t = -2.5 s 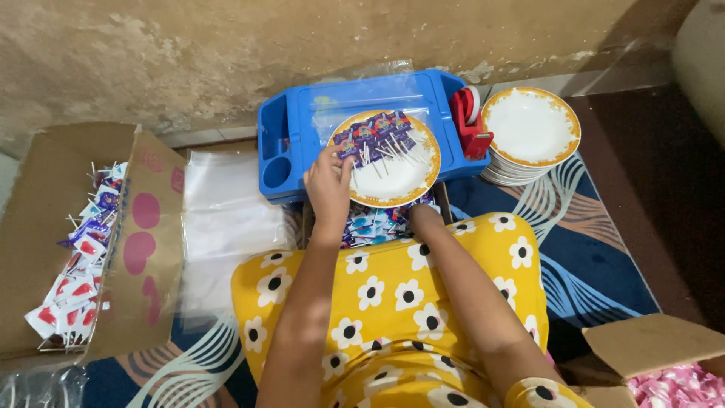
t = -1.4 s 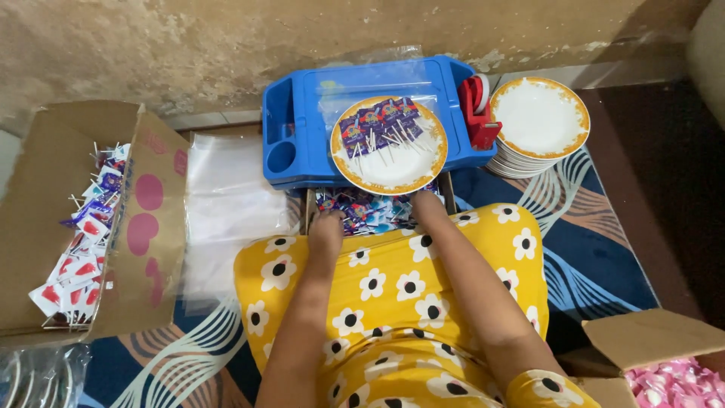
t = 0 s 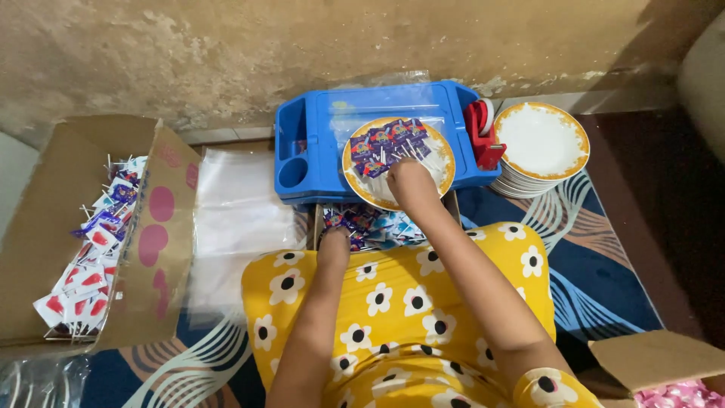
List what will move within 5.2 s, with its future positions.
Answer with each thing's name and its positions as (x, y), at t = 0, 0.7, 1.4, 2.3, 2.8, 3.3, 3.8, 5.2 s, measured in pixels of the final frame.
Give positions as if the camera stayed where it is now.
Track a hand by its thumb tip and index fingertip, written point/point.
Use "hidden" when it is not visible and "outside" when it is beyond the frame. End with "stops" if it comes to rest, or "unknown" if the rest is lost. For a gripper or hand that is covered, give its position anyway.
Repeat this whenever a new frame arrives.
purple-wrapped lollipop: (374, 169) (371, 172) (377, 154) stops
purple-wrapped lollipop: hidden hidden hidden hidden hidden (382, 227) (412, 184) (378, 182)
left hand: (346, 239)/(349, 238) (346, 240)/(348, 240) (347, 240)/(349, 238) (362, 234)/(363, 222) (355, 228)/(359, 216) (332, 216)/(330, 210) (343, 224)/(341, 216) (363, 233)/(361, 214)
right hand: (393, 176)/(392, 177) (386, 182)/(387, 185) (377, 172)/(383, 169) (390, 223)/(390, 221) (378, 221)/(377, 212) (381, 234)/(379, 221) (408, 187)/(412, 181) (364, 236)/(358, 227)

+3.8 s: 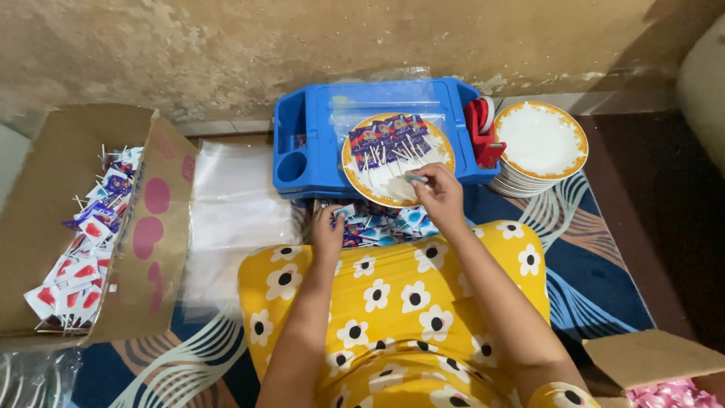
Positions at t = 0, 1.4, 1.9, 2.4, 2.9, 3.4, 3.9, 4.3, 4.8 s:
purple-wrapped lollipop: (416, 178) (382, 173) stops
purple-wrapped lollipop: hidden hidden hidden (411, 197) (414, 173) (413, 176) (410, 179) (400, 177) (418, 178)
purple-wrapped lollipop: hidden hidden hidden hidden hidden hidden (328, 212) (359, 199) hidden
left hand: (344, 217)/(342, 209) (364, 226)/(363, 207) (362, 222)/(359, 206) (356, 223)/(355, 215) (378, 208)/(377, 198) (359, 224)/(360, 214) (327, 215)/(326, 210) (350, 203)/(348, 196) (410, 174)/(418, 168)
right hand: (412, 181)/(416, 175) (367, 229)/(361, 219) (381, 222)/(386, 221) (425, 201)/(422, 199) (428, 180)/(426, 179) (425, 180)/(423, 179) (421, 181)/(419, 182) (413, 182)/(409, 179) (455, 173)/(448, 168)

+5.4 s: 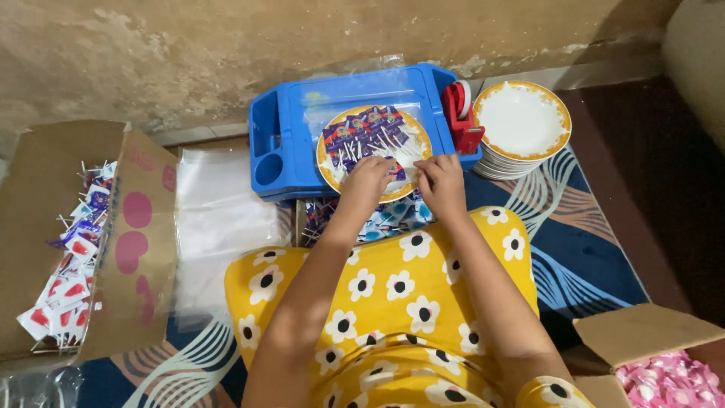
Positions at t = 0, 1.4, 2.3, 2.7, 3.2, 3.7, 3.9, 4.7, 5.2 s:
purple-wrapped lollipop: (398, 172) (365, 154) stops
left hand: (396, 179)/(397, 164) (319, 163)/(318, 157) (346, 235)/(344, 238) (357, 252)/(344, 225) (341, 233)/(342, 228) (338, 229)/(338, 222) (331, 227)/(331, 221) (337, 238)/(337, 222) (335, 235)/(338, 225)
right hand: (423, 170)/(415, 165) (430, 166)/(423, 161) (379, 237)/(383, 239) (379, 250)/(376, 222) (381, 222)/(376, 219) (384, 216)/(383, 202) (392, 216)/(387, 199) (394, 221)/(395, 209) (394, 218)/(393, 202)

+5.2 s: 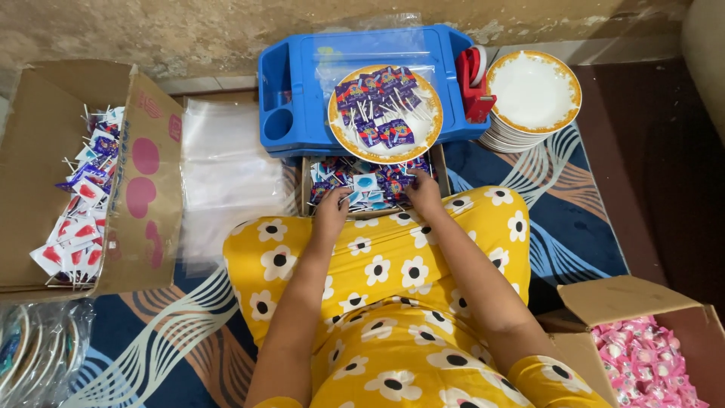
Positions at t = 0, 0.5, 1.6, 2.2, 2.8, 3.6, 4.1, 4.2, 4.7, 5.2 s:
purple-wrapped lollipop: hidden hidden (402, 174) (396, 181) (421, 127) stops
purple-wrapped lollipop: hidden hidden hidden hidden (359, 197) (386, 168) (398, 131) stops
left hand: (348, 202)/(351, 192) (343, 199)/(346, 187) (358, 197)/(363, 186) (358, 202)/(359, 196) (356, 205)/(361, 200) (377, 176)/(387, 174) (397, 136)/(403, 133) (400, 134)/(404, 131) (351, 150)/(354, 143) (368, 194)/(368, 175)
right hand: (405, 190)/(405, 174) (404, 184)/(403, 178) (402, 178)/(406, 175) (405, 191)/(396, 181) (429, 136)/(424, 131) (458, 151)/(455, 146) (443, 160)/(439, 157) (441, 162)/(435, 159) (416, 181)/(411, 176) (412, 193)/(403, 173)

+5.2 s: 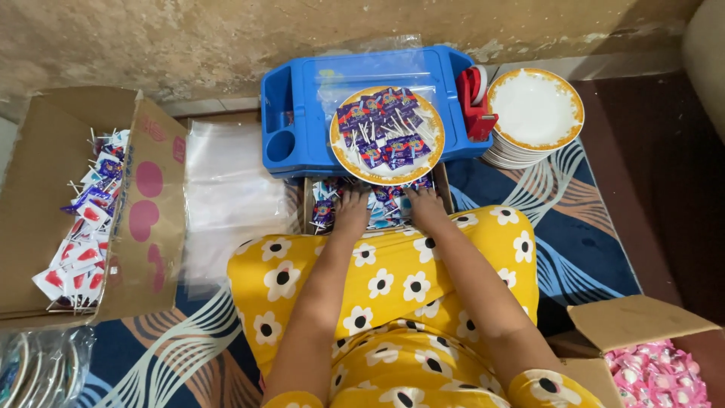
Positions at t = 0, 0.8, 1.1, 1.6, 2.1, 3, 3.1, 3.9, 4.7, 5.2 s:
purple-wrapped lollipop: hidden hidden hidden hidden (393, 209) (391, 148) (388, 150) stops
purple-wrapped lollipop: hidden hidden hidden hidden hidden hidden hidden (342, 216) (324, 204) (375, 161)
left hand: (369, 213)/(368, 194) (366, 230)/(368, 208) (365, 229)/(366, 210) (361, 226)/(362, 211) (350, 211)/(348, 208) (350, 216)/(355, 209) (349, 215)/(354, 208) (347, 216)/(349, 209) (327, 202)/(328, 198) (375, 164)/(381, 160)
right hand: (412, 211)/(403, 191) (409, 222)/(405, 212) (406, 225)/(402, 214) (407, 221)/(400, 212) (397, 213)/(390, 207) (393, 155)/(387, 152) (392, 157)/(387, 151) (413, 210)/(408, 195) (404, 216)/(397, 209) (398, 223)/(393, 211)

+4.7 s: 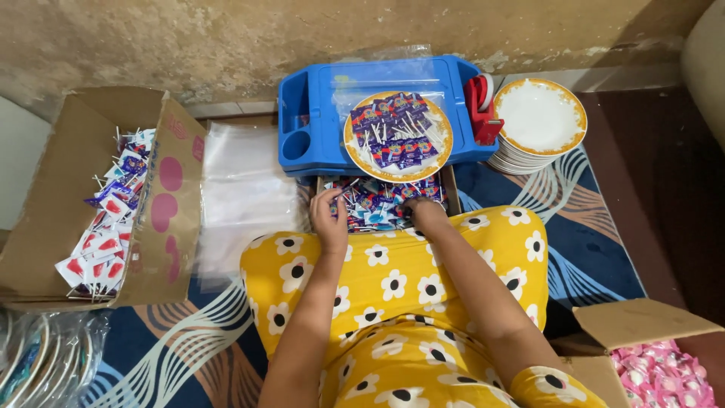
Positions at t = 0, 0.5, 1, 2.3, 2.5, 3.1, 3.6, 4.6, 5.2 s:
purple-wrapped lollipop: (335, 199) (387, 159) hidden (387, 151) stops
purple-wrapped lollipop: hidden hidden hidden hidden hidden (398, 211) (402, 204) (440, 146) (427, 146)
left hand: (339, 197)/(341, 192) (387, 160)/(393, 157) (401, 155)/(402, 151) (374, 230)/(379, 226) (378, 232)/(380, 231) (383, 225)/(383, 220) (363, 214)/(348, 196) (365, 217)/(365, 208) (357, 223)/(366, 212)
right hand: (412, 216)/(405, 209) (406, 223)/(401, 211) (405, 220)/(400, 209) (397, 231)/(393, 220) (401, 236)/(401, 233) (409, 212)/(405, 207) (410, 211)/(409, 199) (449, 151)/(445, 150) (453, 148)/(447, 137)

